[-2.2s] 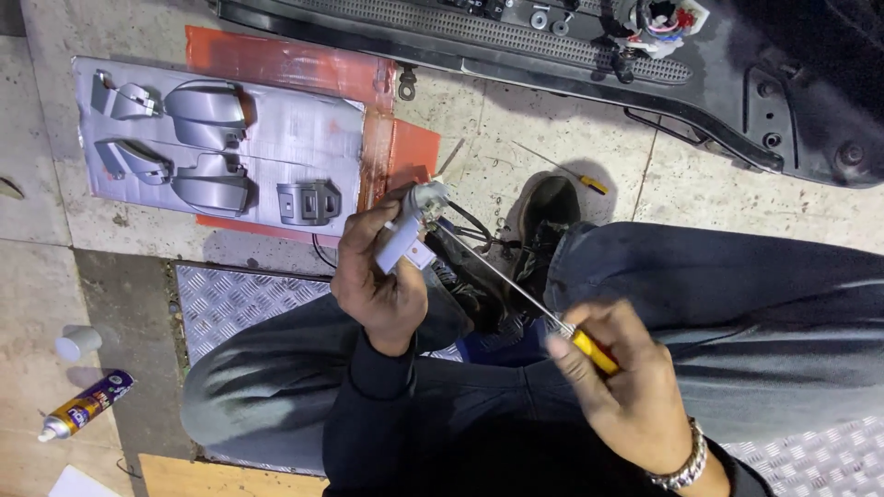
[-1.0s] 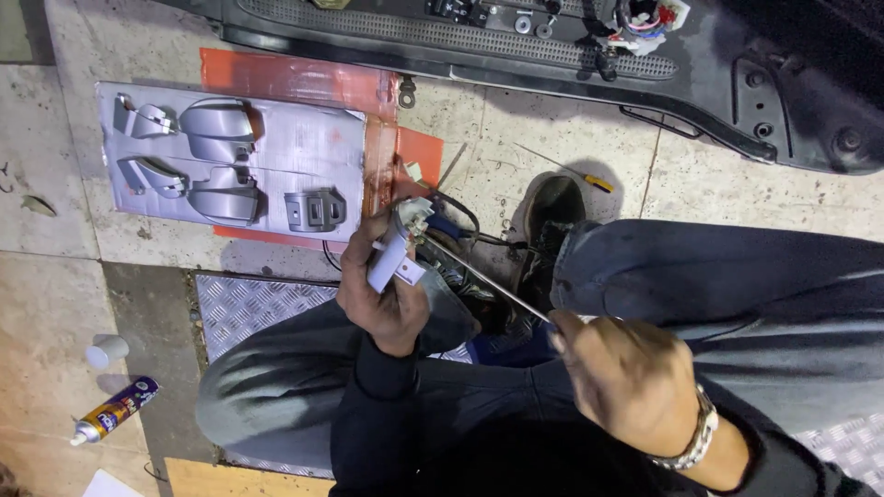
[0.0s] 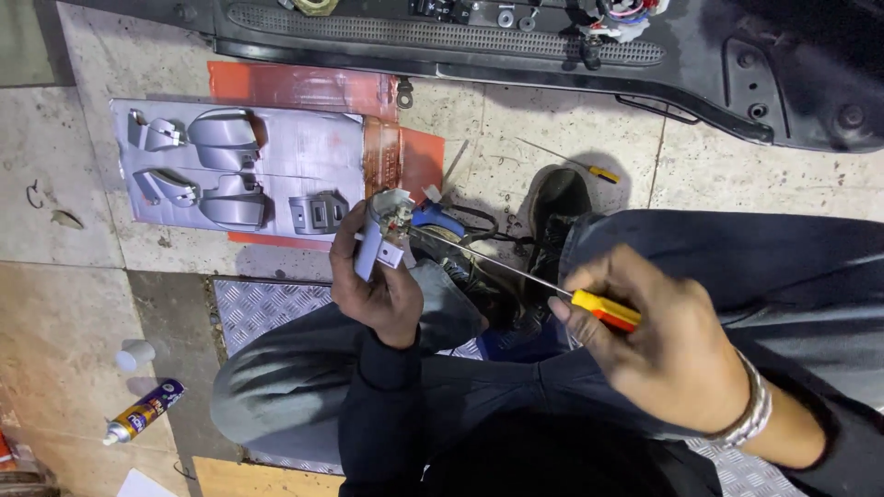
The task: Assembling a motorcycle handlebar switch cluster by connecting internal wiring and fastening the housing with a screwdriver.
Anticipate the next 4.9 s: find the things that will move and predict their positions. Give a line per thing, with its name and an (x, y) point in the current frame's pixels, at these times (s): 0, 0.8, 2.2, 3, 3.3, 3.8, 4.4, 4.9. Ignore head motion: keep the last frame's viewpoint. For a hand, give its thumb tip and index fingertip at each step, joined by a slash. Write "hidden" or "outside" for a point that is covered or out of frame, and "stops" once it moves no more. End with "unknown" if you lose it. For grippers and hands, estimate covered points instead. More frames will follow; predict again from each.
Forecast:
silver handlebar switch housing with cable: (384, 232) (375, 222) (371, 225) (370, 226) (372, 229) (361, 235) (357, 237) (324, 237)
long screwdriver with yellow and red handle: (546, 283) (517, 264) (548, 248) (543, 263) (523, 272) (535, 266) (511, 278) (490, 273)
left hand: (386, 237)/(355, 213) (381, 234)/(347, 207) (380, 229)/(344, 207) (376, 238)/(341, 211) (382, 234)/(346, 212) (359, 249)/(327, 219) (364, 243)/(326, 223) (331, 240)/(289, 224)
right hand: (567, 322)/(577, 302) (597, 283)/(535, 243) (586, 275)/(579, 252) (572, 297)/(562, 275) (583, 276)/(536, 254) (552, 314)/(552, 287) (539, 297)/(523, 279) (568, 258)/(510, 254)

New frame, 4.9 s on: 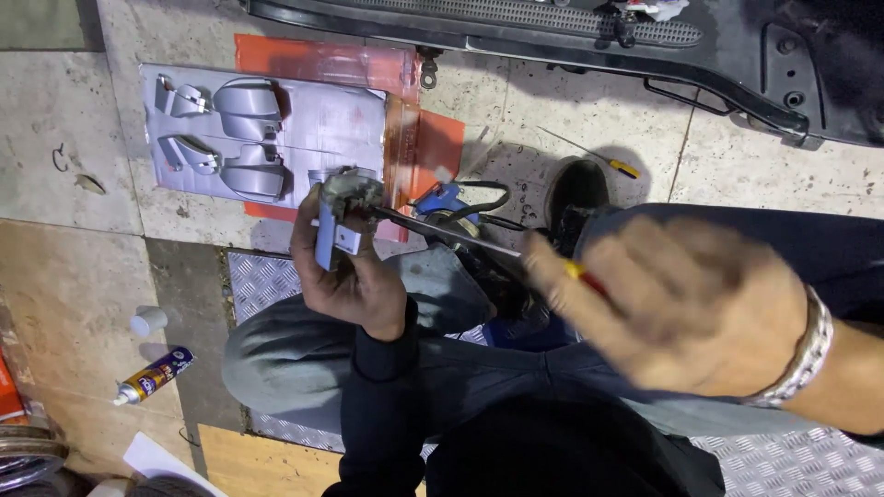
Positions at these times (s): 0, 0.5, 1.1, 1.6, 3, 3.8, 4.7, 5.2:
silver handlebar switch housing with cable: (344, 214) (381, 218) (360, 214) (351, 224) (344, 204) (366, 195) (370, 196) (371, 190)
long screwdriver with yellow and red handle: (511, 253) (541, 248) (520, 265) (546, 257) (549, 253) (516, 281) (518, 291) (519, 258)
left hand: (351, 217)/(310, 199) (378, 230)/(349, 199) (371, 220)/(332, 198) (353, 223)/(313, 209) (348, 209)/(312, 185) (372, 206)/(352, 178) (384, 208)/(349, 178) (387, 204)/(350, 176)
right hand: (593, 240)/(533, 233) (581, 255)/(558, 271) (585, 274)/(537, 249) (566, 296)/(567, 267) (585, 285)/(565, 266) (550, 321)/(548, 285) (575, 318)/(585, 300) (566, 269)/(599, 276)

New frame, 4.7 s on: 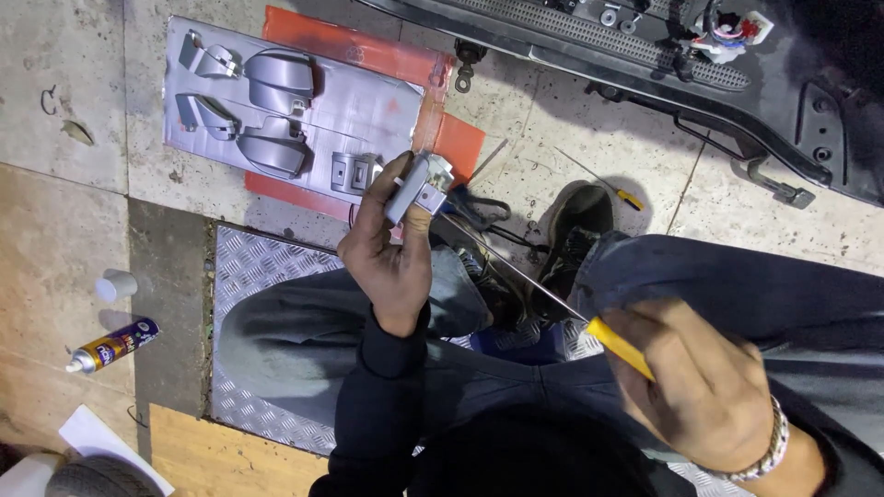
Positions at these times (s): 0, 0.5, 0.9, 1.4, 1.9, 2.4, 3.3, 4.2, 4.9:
silver handlebar switch housing with cable: (418, 186) (420, 180) (418, 177) (418, 178) (424, 176) (420, 181) (428, 182) (447, 185) (441, 190)
long screwdriver with yellow and red handle: (557, 300) (559, 268) (555, 265) (556, 267) (556, 269) (551, 274) (562, 261) (577, 275) (582, 265)
left hand: (430, 200)/(401, 164) (432, 196)/(403, 162) (430, 195)/(401, 156) (426, 195)/(399, 158) (438, 194)/(405, 154) (431, 195)/(404, 159) (436, 201)/(409, 159) (446, 201)/(426, 163) (443, 207)/(418, 167)
right hand: (609, 332)/(627, 316) (604, 284)/(639, 295) (580, 295)/(620, 277) (591, 277)/(605, 272) (574, 294)/(608, 258) (580, 293)/(598, 302) (591, 282)/(568, 291) (615, 312)/(605, 275) (642, 288)/(615, 252)

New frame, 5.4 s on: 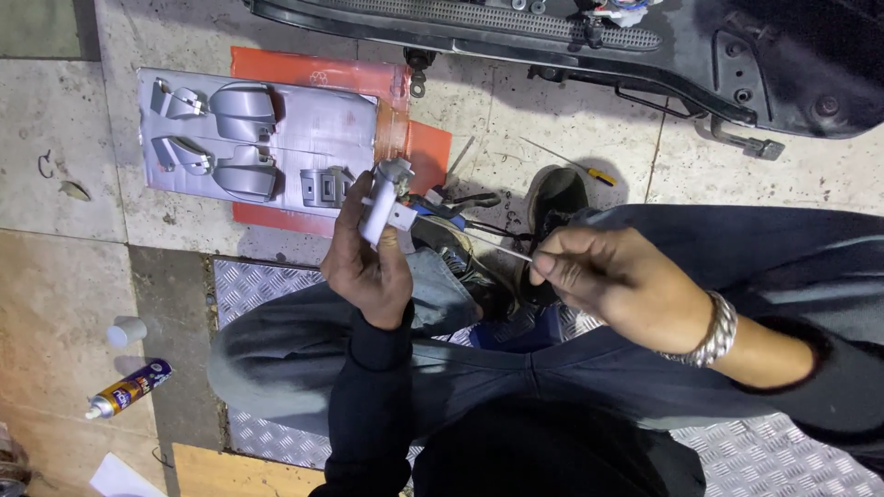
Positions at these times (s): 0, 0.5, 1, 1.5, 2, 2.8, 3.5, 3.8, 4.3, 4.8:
silver handlebar switch housing with cable: (388, 200) (379, 184) (438, 230) (459, 241) (477, 242) (532, 181) (517, 196) (509, 205) (502, 208) (498, 210)
long screwdriver with yellow and red handle: (518, 255) (560, 228) (534, 224) (529, 223) (558, 198) (568, 151) (559, 167) (541, 171) (534, 176) (532, 177)
left hand: (390, 227)/(355, 186) (381, 201)/(369, 181) (429, 231)/(432, 218) (445, 240)/(451, 231) (455, 244)/(463, 232) (482, 225)/(464, 192) (489, 227)/(474, 199) (479, 224)/(471, 194) (473, 223)/(470, 189) (504, 235)/(476, 196)
right hand: (547, 270)/(536, 289) (552, 255)/(552, 243) (479, 248)/(492, 235) (490, 255)/(495, 205) (510, 226)/(511, 220) (589, 173)/(518, 209) (547, 215)/(517, 189) (538, 219)/(509, 194) (546, 211)/(496, 197) (549, 204)/(509, 206)

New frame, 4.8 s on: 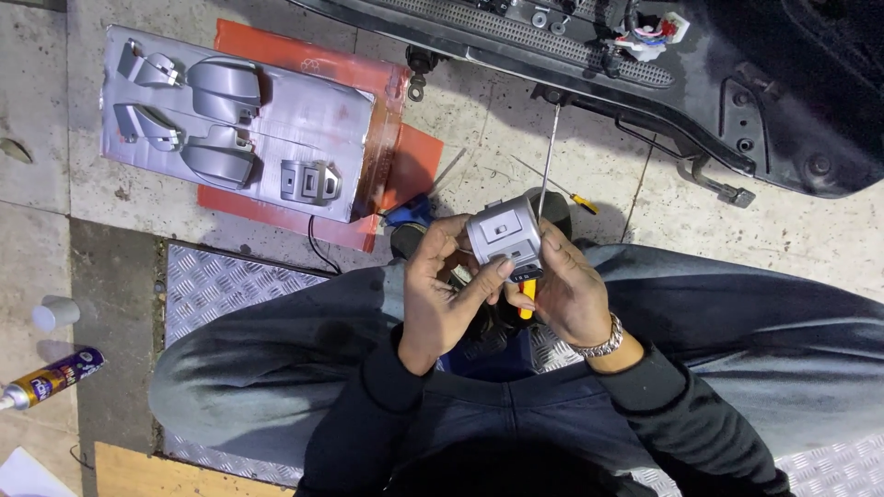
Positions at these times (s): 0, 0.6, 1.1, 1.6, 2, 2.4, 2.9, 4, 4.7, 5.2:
silver handlebar switch housing with cable: (504, 237) (499, 241) (501, 241) (502, 241) (497, 248) (502, 250) (496, 253) (488, 256) (506, 227) (571, 168)
long screwdriver with yellow and red handle: (541, 207) (536, 211) (545, 215) (557, 221) (546, 221) (553, 224) (552, 236) (495, 302) (571, 214) (641, 157)
left hand: (510, 265)/(484, 221) (511, 271)/(467, 219) (511, 270)/(479, 227) (478, 254)/(484, 229) (474, 252)/(488, 240) (473, 252)/(477, 249) (468, 253)/(464, 224) (491, 257)/(476, 236) (507, 243)/(508, 224) (485, 61)/(482, 55)
right hand: (556, 237)/(514, 233) (541, 241)/(507, 234) (543, 250)/(513, 238) (552, 246)/(523, 241) (548, 252)/(517, 239) (550, 268)/(516, 241) (535, 280)/(506, 247) (489, 280)/(494, 240) (535, 254)/(513, 230) (616, 185)/(576, 167)

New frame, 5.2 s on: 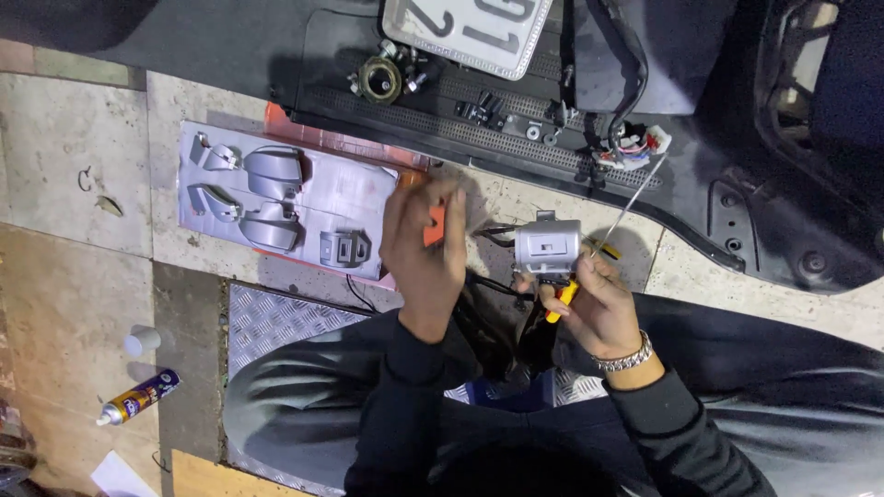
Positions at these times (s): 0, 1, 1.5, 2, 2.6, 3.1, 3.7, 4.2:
silver handlebar switch housing with cable: (547, 246) (557, 245) (553, 250) (555, 249) (547, 246) (547, 244) (549, 251) (529, 272)
long screwdriver with yellow and red handle: (605, 239) (616, 240) (609, 245) (610, 249) (603, 250) (617, 257) (614, 258) (598, 283)
small black switch button: (464, 109) (467, 115) (460, 145) (507, 247) (511, 282) (518, 290) (519, 286) (510, 272)
left hand: (458, 190)/(456, 185) (477, 123)/(475, 104) (446, 145)/(444, 151) (491, 248)/(492, 223) (523, 290)/(510, 271) (548, 283)/(539, 272) (526, 300)/(531, 263) (507, 279)/(508, 259)
right hand: (584, 262)/(552, 244) (597, 257)/(562, 236) (594, 261)/(562, 244) (595, 257)/(557, 234) (590, 258)/(558, 245) (583, 266)/(561, 266) (589, 268)/(563, 274) (555, 286)/(543, 305)

